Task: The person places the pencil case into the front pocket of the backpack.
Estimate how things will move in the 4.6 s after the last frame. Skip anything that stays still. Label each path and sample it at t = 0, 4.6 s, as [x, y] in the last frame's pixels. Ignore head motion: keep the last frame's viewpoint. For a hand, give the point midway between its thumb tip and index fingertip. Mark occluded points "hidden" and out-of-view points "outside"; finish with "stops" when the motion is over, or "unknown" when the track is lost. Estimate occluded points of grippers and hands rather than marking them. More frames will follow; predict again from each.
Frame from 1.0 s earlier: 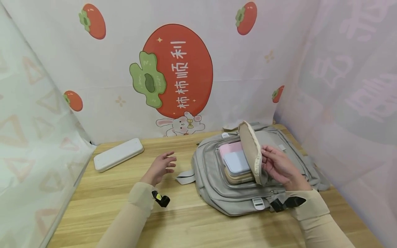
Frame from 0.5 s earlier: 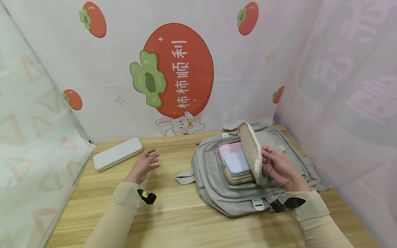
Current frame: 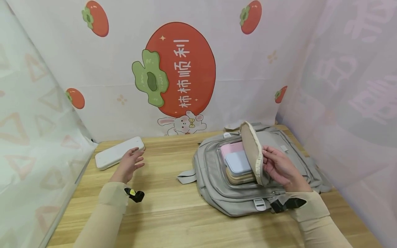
white pencil case: [119, 152] [126, 163]
left hand: [139, 150] [103, 168]

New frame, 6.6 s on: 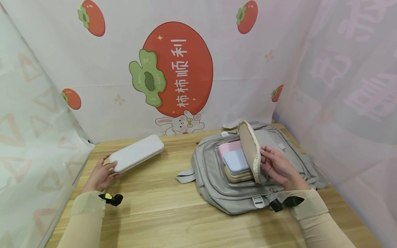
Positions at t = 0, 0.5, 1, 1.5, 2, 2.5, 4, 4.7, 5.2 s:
white pencil case: [136, 154] [140, 153] [144, 151] [149, 150] [153, 149] [160, 147] [181, 144] [190, 145] [195, 146]
left hand: [113, 158] [119, 155] [122, 153] [127, 151] [130, 149] [137, 146] [159, 142] [168, 142] [173, 143]

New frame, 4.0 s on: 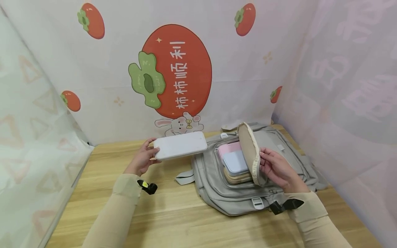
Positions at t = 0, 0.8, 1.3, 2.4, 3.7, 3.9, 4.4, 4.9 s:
white pencil case: [180, 145] [189, 146] [194, 147] [204, 147] [213, 148] [215, 148] [217, 148] [221, 148]
left hand: [158, 143] [167, 143] [172, 144] [182, 145] [193, 146] [195, 146] [197, 145] [201, 146]

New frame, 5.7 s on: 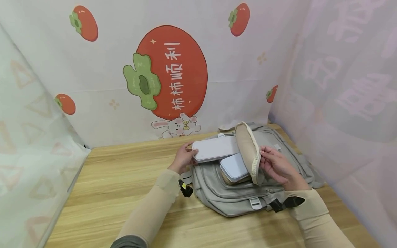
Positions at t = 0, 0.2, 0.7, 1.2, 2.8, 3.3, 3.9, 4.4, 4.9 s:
white pencil case: [217, 149] [219, 149] [220, 150] [222, 150] [225, 153] [229, 154] [232, 155] [229, 156] [225, 155]
gray backpack: [251, 171] [251, 171] [253, 172] [253, 173] [254, 177] [254, 176] [255, 179] [252, 178] [248, 177]
left hand: [196, 146] [199, 146] [200, 146] [202, 147] [209, 149] [218, 150] [223, 153] [219, 153] [215, 152]

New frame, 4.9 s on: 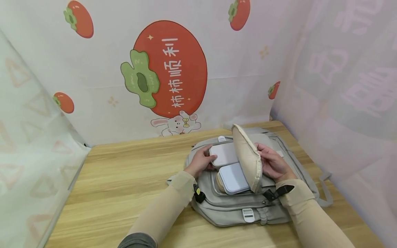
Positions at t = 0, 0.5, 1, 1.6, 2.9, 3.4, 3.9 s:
left hand: [215, 151] [220, 149] [219, 157] [222, 173] [224, 160] [218, 159] [200, 162]
right hand: [257, 152] [255, 152] [257, 153] [253, 153] [249, 148] [243, 151] [226, 160]

